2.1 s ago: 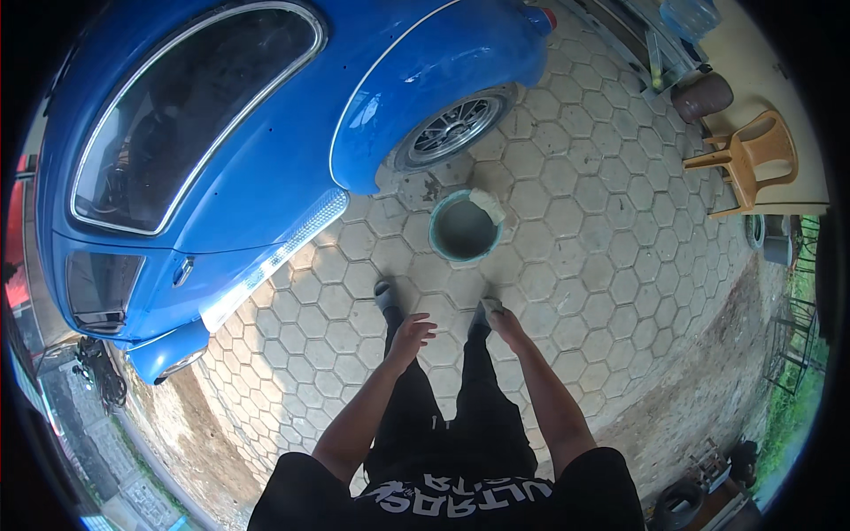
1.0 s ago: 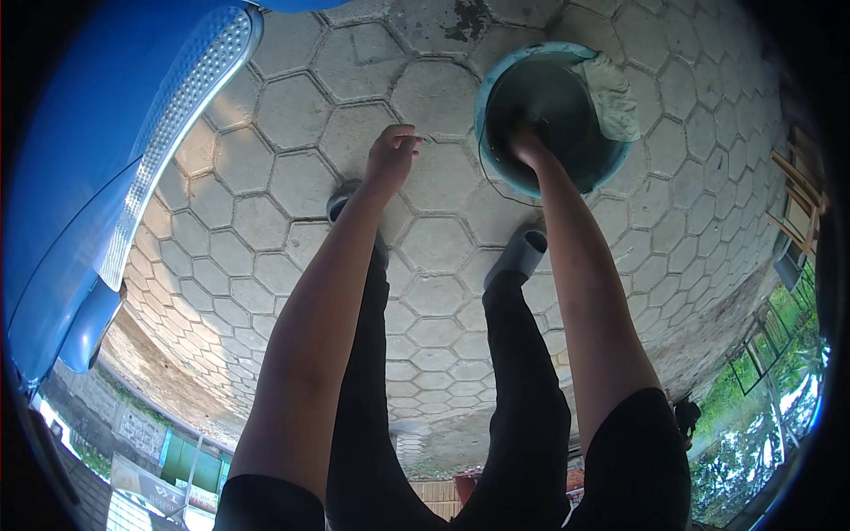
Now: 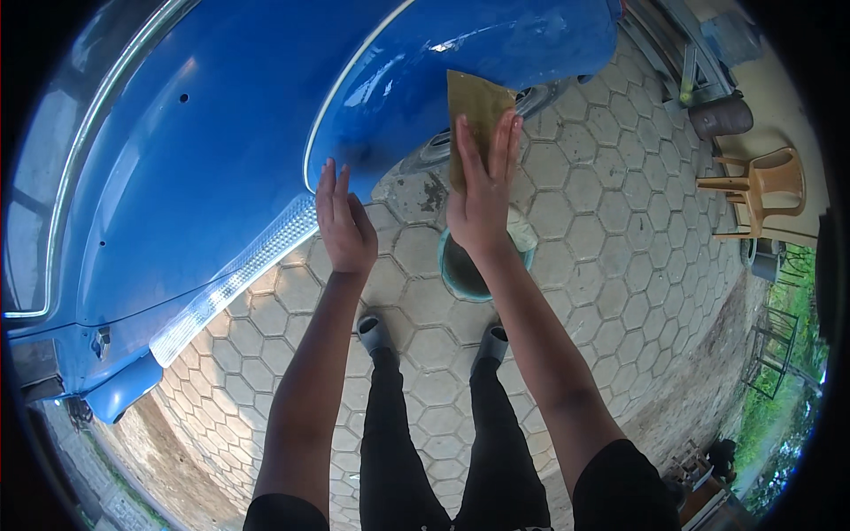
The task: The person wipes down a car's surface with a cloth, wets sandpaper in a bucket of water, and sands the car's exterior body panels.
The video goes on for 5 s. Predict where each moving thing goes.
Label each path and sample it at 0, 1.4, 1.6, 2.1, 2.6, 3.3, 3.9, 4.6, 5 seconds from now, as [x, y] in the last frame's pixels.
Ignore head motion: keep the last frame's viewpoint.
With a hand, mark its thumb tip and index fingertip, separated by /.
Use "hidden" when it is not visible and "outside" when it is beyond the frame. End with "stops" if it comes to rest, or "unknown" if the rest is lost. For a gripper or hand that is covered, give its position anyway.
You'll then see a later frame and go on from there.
olive-brown sandpaper sheet: [477, 119] [614, 40] [593, 53] [425, 122] [344, 162] [366, 183] [500, 263] [483, 261] [475, 260]
left hand: [353, 195]/[345, 164] [468, 77]/[470, 15] [459, 69]/[455, 12] [468, 52]/[471, 18] [311, 271]/[314, 256] [329, 314]/[342, 304] [435, 297]/[430, 295] [455, 279]/[454, 286] [436, 285]/[432, 291]
right hand: [452, 170]/[456, 120] [597, 31]/[607, 29] [585, 51]/[593, 49] [361, 150]/[362, 120] [371, 186]/[335, 179] [396, 187]/[379, 192] [496, 247]/[506, 247] [484, 257]/[484, 237] [455, 273]/[463, 255]

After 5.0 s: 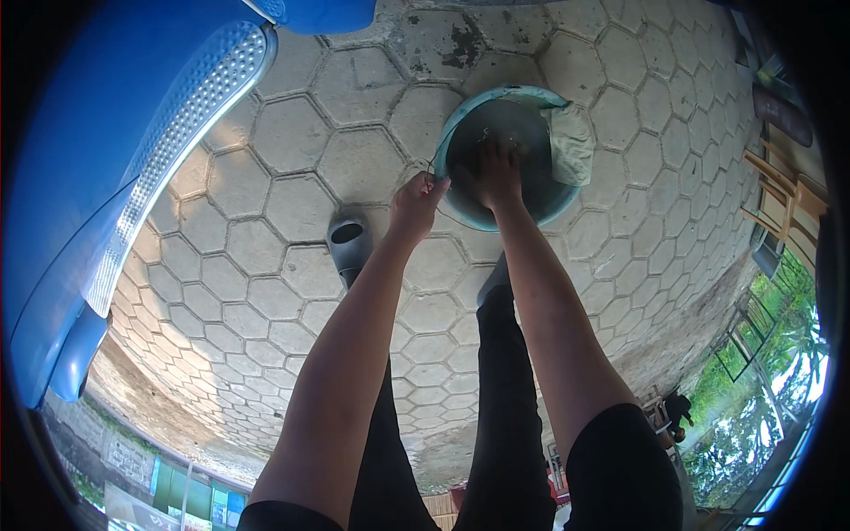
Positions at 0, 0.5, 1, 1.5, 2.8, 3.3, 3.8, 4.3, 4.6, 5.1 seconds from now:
olive-brown sandpaper sheet: [501, 150] [471, 169] [429, 197] [214, 36] hidden hidden hidden hidden hidden hidden
left hand: [448, 182]/[437, 190] [359, 222]/[351, 225] [356, 238]/[349, 242] [189, 239]/[189, 216] unknown
right hand: [469, 165]/[484, 141] [400, 197]/[403, 202] [425, 181]/[438, 177] outside unknown

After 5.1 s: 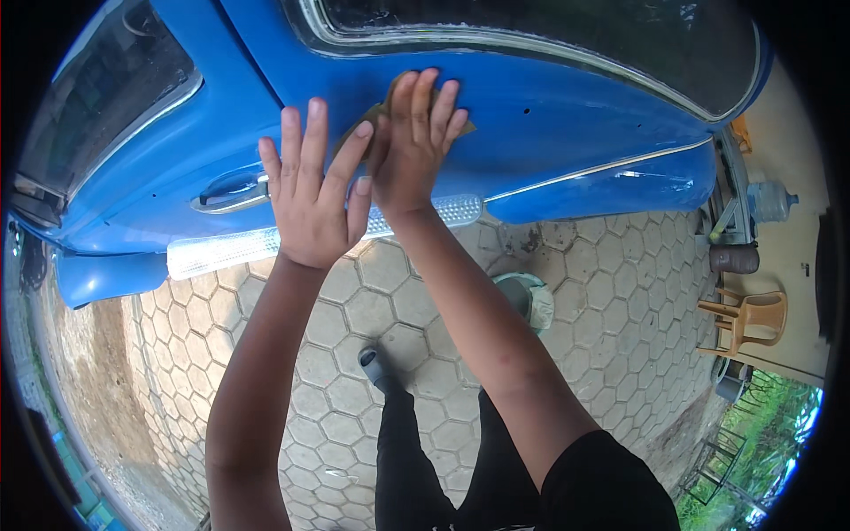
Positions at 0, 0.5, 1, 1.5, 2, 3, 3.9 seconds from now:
olive-brown sandpaper sheet: [402, 122] [368, 132] [432, 173] [461, 194] [453, 264] hidden [477, 208]
left hand: [362, 175]/[358, 122] [280, 178]/[244, 135] [265, 173]/[225, 131] [373, 267]/[353, 231] [402, 301]/[392, 292] [469, 332]/[475, 311] [384, 280]/[391, 280]
right hand: [377, 120]/[403, 74] [365, 124]/[424, 83] unknown

